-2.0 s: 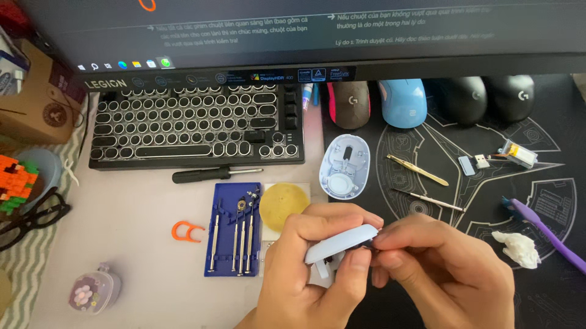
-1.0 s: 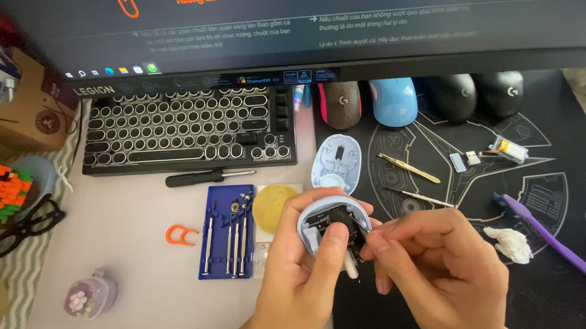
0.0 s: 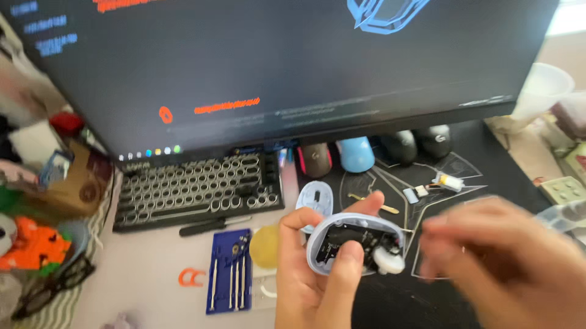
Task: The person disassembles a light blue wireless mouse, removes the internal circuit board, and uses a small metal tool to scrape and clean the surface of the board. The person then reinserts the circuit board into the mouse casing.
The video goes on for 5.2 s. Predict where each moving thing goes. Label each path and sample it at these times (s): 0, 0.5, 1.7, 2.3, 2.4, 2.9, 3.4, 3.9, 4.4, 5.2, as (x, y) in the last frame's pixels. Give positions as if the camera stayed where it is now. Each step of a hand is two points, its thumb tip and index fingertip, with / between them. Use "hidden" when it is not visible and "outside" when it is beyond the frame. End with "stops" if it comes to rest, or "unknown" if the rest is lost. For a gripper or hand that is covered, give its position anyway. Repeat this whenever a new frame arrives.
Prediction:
light blue mouse casing with circuit board: (355, 245) (376, 237) (351, 244) (353, 243) (354, 241) (353, 240) stops
small metal precision screwdriver: (377, 248) (420, 243) hidden hidden hidden hidden hidden (406, 226) (375, 239) (372, 237)
left hand: (355, 244)/(327, 233) (384, 241)/(369, 213) (361, 250)/(358, 204) (364, 251)/(363, 205) (361, 249)/(362, 203) (362, 248)/(361, 204) (360, 246)/(360, 204) (360, 247)/(363, 205) (360, 248)/(364, 207) (358, 248)/(356, 204)
right hand: (434, 238)/(425, 226) (427, 238)/(420, 238) (374, 236)/(378, 233) (375, 236)/(380, 233) (376, 231)/(382, 231) (376, 230)/(381, 230) (379, 232)/(385, 233) stops

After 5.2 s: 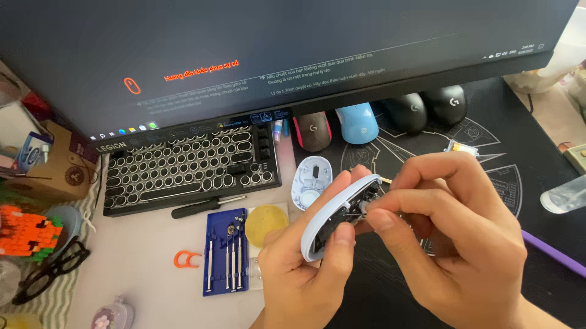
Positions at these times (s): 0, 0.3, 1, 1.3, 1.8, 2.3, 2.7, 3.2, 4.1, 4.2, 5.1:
light blue mouse casing with circuit board: (340, 216) (341, 215) (340, 214) (340, 213) (343, 215) (344, 227) (335, 228) (347, 274) (340, 279) (340, 278) (316, 226)
small metal precision screwdriver: (366, 215) (366, 212) (364, 212) (362, 213) (360, 216) (389, 190) (381, 199) (410, 203) (397, 192) (397, 191) (408, 187)
small black adhesive pad: hidden hidden hidden hidden hidden (341, 206) (345, 217) (355, 247) (356, 256) (355, 255) (325, 202)
left hand: (349, 227)/(347, 177) (349, 224)/(348, 176) (348, 225)/(345, 175) (350, 223)/(345, 176) (352, 225)/(351, 177) (344, 215)/(337, 193) (335, 215)/(336, 177) (346, 248)/(363, 229) (357, 253)/(373, 235) (355, 254)/(369, 234) (325, 228)/(336, 206)
right hand: (375, 207)/(383, 208) (375, 202)/(379, 205) (375, 202)/(378, 203) (370, 204)/(380, 206) (367, 208)/(377, 210) (395, 183)/(402, 187) (388, 191)/(383, 197) (397, 212)/(386, 222) (389, 213)/(369, 236) (382, 217)/(369, 235) (415, 191)/(417, 185)

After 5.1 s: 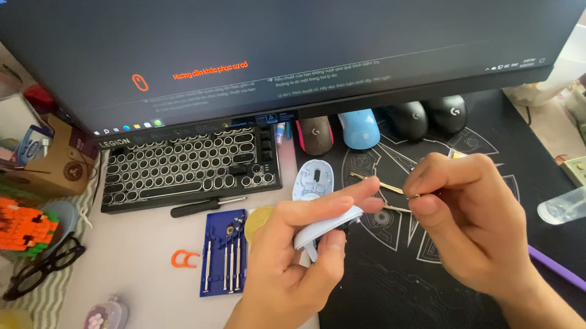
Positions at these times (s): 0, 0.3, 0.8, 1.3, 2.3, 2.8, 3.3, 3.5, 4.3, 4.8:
light blue mouse casing with circuit board: (329, 230) (327, 207) (365, 214) (369, 220) (365, 217) (359, 209) (335, 211) (335, 211) (347, 217) (347, 215)
small metal precision screwdriver: (417, 196) (375, 209) hidden hidden (437, 200) (430, 193) (424, 187) (424, 187) (407, 191) (397, 193)
small black adhesive pad: (334, 207) (325, 189) (356, 200) (360, 208) (354, 208) (347, 195) (340, 193) (342, 193) (358, 207) (359, 207)
left hand: (337, 232)/(349, 211) (297, 209)/(312, 151) (379, 255)/(343, 167) (390, 274)/(352, 178) (386, 270)/(342, 179) (361, 253)/(326, 161) (296, 191)/(338, 157) (320, 211)/(340, 159) (346, 226)/(348, 164) (349, 224)/(348, 168)
right hand: (424, 199)/(426, 193) (386, 212)/(380, 210) (391, 198)/(386, 197) (395, 199)/(378, 203) (407, 191)/(383, 198) (411, 191)/(389, 201) (402, 193)/(399, 180) (402, 188)/(396, 178) (379, 199)/(370, 194) (377, 201)/(371, 196)

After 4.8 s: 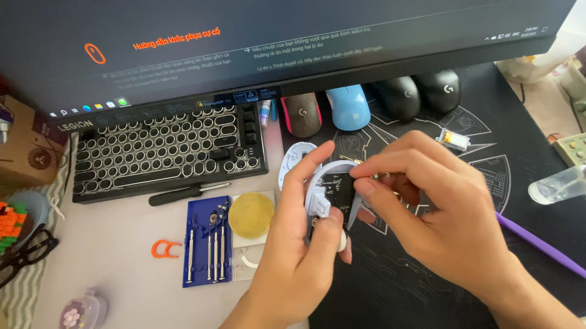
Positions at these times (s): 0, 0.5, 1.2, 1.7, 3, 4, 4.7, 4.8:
light blue mouse casing with circuit board: (331, 199) (338, 194) (325, 198) (326, 199) (316, 194) (324, 201) (318, 192) (315, 190)
small metal precision screwdriver: (385, 175) (380, 178) (374, 183) (387, 200) (396, 202) hidden (377, 224) (388, 245)
small black adhesive pad: (344, 190) (346, 192) (340, 191) (340, 193) (328, 187) (333, 197) (331, 213) (336, 208)
left hand: (333, 209)/(333, 147) (343, 222)/(339, 150) (334, 203)/(323, 142) (336, 206)/(325, 144) (327, 198)/(309, 139) (323, 208)/(332, 163) (317, 197)/(320, 160) (315, 198)/(318, 154)
right hand: (363, 183)/(357, 178) (367, 183)/(367, 187) (372, 182)/(362, 170) (372, 170)/(350, 180) (347, 180)/(346, 159) (348, 190)/(349, 189) (344, 211)/(343, 210) (349, 217)/(355, 211)

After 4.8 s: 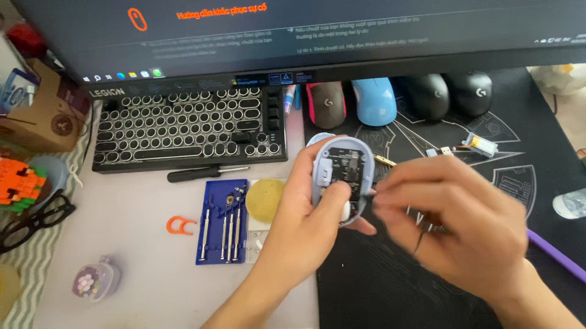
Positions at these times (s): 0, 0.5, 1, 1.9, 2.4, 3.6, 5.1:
light blue mouse casing with circuit board: (343, 179) (354, 187) stops
small metal precision screwdriver: (421, 238) (415, 200) (414, 205) (418, 215) (421, 215) (416, 210) (428, 202)
small black adhesive pad: (368, 196) (370, 177) stops
left hand: (343, 187)/(349, 143) (347, 196)/(365, 148) (354, 195)/(363, 146) (359, 192)/(363, 148) (366, 189)/(364, 145) (361, 187)/(362, 146) (361, 200)/(362, 142)
right hand: (381, 207)/(388, 201) (379, 183)/(382, 175) (379, 183)/(380, 174) (378, 188)/(381, 176) (380, 188)/(383, 176) (384, 173)/(393, 154) (383, 185)/(382, 191)

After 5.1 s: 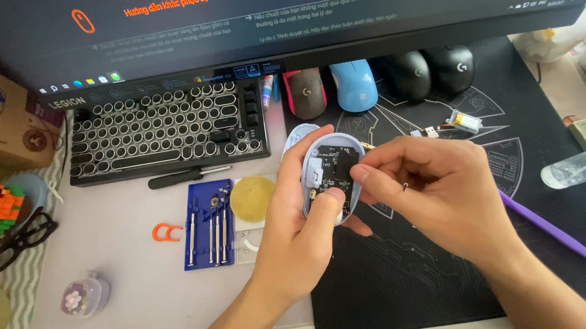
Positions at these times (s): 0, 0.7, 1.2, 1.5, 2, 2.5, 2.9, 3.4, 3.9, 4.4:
light blue mouse casing with circuit board: (332, 178) (331, 179) (329, 178) (327, 179) (318, 176) (339, 204) stops
small metal precision screwdriver: (406, 186) (406, 191) (430, 180) (430, 176) (433, 153) (396, 178) (379, 182) (375, 184) stops
small black adhesive pad: (345, 166) (346, 166) (341, 165) (339, 162) (330, 164) (358, 187) stops
left hand: (336, 191)/(334, 130) (347, 178)/(333, 133) (326, 179)/(329, 132) (338, 174)/(328, 133) (340, 179)/(320, 131) (316, 178)/(360, 156) (313, 169)/(361, 160) (315, 171)/(357, 157) (314, 172)/(357, 157) (316, 173)/(355, 151)
right hand: (359, 172)/(360, 179) (358, 174)/(361, 182) (376, 153)/(380, 163) (378, 148)/(382, 159) (385, 160)/(393, 134) (404, 184)/(398, 169) (393, 167)/(383, 179) (385, 174)/(376, 181) (385, 172)/(377, 180) (387, 167)/(379, 178)

